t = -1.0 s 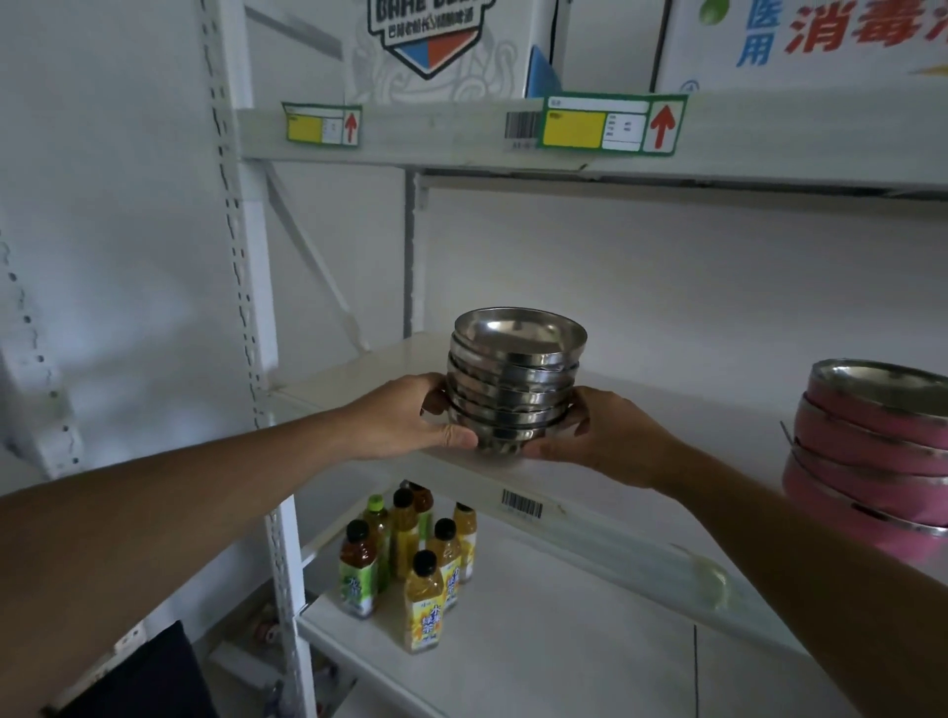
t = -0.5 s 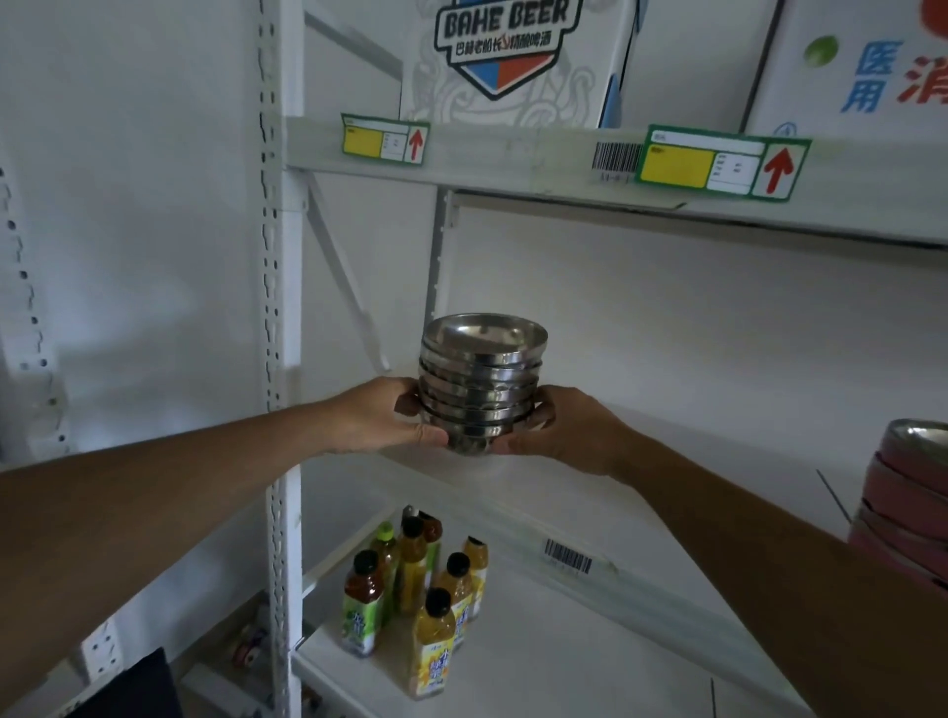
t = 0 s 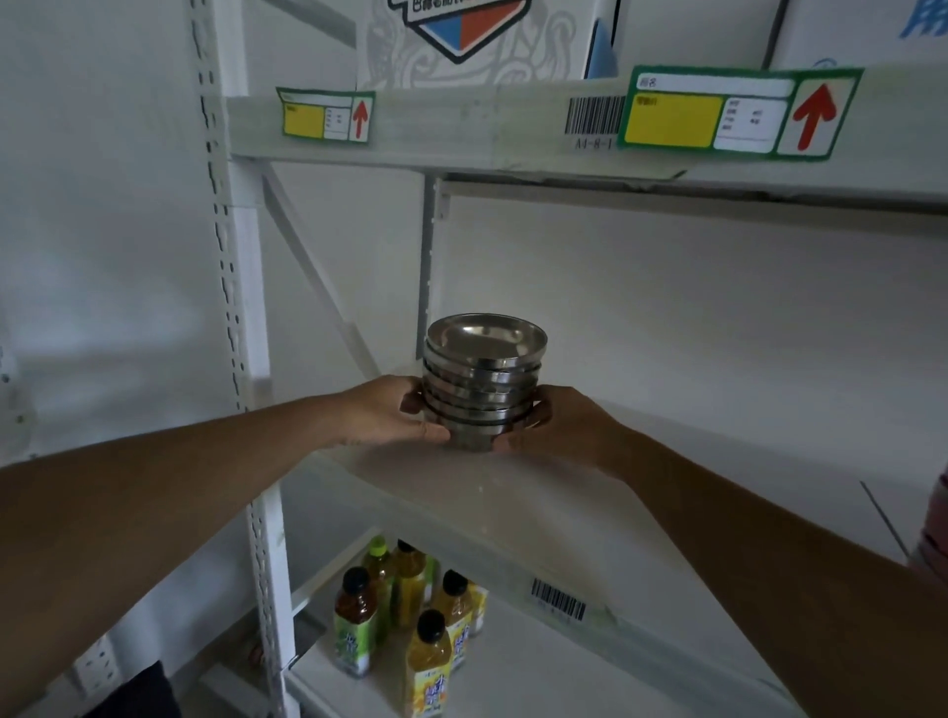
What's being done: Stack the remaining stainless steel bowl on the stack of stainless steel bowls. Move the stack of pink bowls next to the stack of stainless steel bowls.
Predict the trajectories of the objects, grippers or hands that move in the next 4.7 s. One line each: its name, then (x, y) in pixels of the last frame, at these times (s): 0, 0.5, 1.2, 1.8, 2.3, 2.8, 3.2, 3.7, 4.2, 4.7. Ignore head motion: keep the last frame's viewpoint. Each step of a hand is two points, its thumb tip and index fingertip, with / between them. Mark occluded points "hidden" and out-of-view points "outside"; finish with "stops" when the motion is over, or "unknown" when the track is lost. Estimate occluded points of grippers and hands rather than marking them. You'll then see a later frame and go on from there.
stack of stainless steel bowls: (483, 379) (485, 378) (478, 341) stops
stack of pink bowls: (936, 540) (936, 540) (936, 540) (936, 540) (936, 540) (936, 540) (936, 540) (936, 540) (936, 540) (945, 509)
left hand: (453, 434)/(450, 401) (433, 444)/(451, 420) (430, 390)/(442, 376) (438, 399)/(423, 391) (474, 449)/(451, 415) outside/(578, 632) outside outside outside/(860, 560) outside
right hand: (493, 444)/(504, 413) (512, 431)/(511, 402) (492, 377)/(493, 366) (506, 413)/(522, 392) (568, 474)/(576, 436) (785, 705)/(736, 607) outside outside outside outside

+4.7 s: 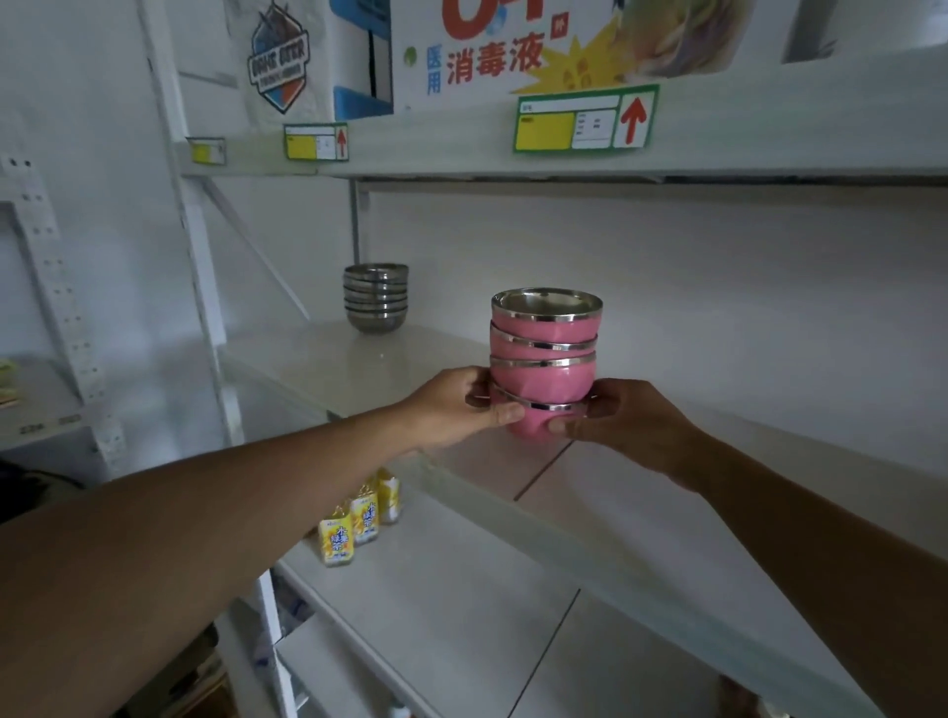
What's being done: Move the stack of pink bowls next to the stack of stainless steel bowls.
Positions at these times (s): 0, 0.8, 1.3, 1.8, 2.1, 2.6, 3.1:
stack of pink bowls: (544, 361) (356, 337) (393, 328) (392, 333) (389, 334) (407, 320) (424, 307)
left hand: (520, 412)/(517, 388) (336, 378)/(344, 358) (375, 365)/(382, 348) (372, 367)/(384, 350) (358, 368)/(374, 351) (364, 362)/(389, 361) (391, 342)/(399, 344)
right hand: (551, 428)/(559, 400) (351, 389)/(375, 370) (397, 376)/(402, 358) (389, 374)/(414, 355) (402, 373)/(433, 350) (431, 354)/(428, 344) (445, 339)/(441, 333)

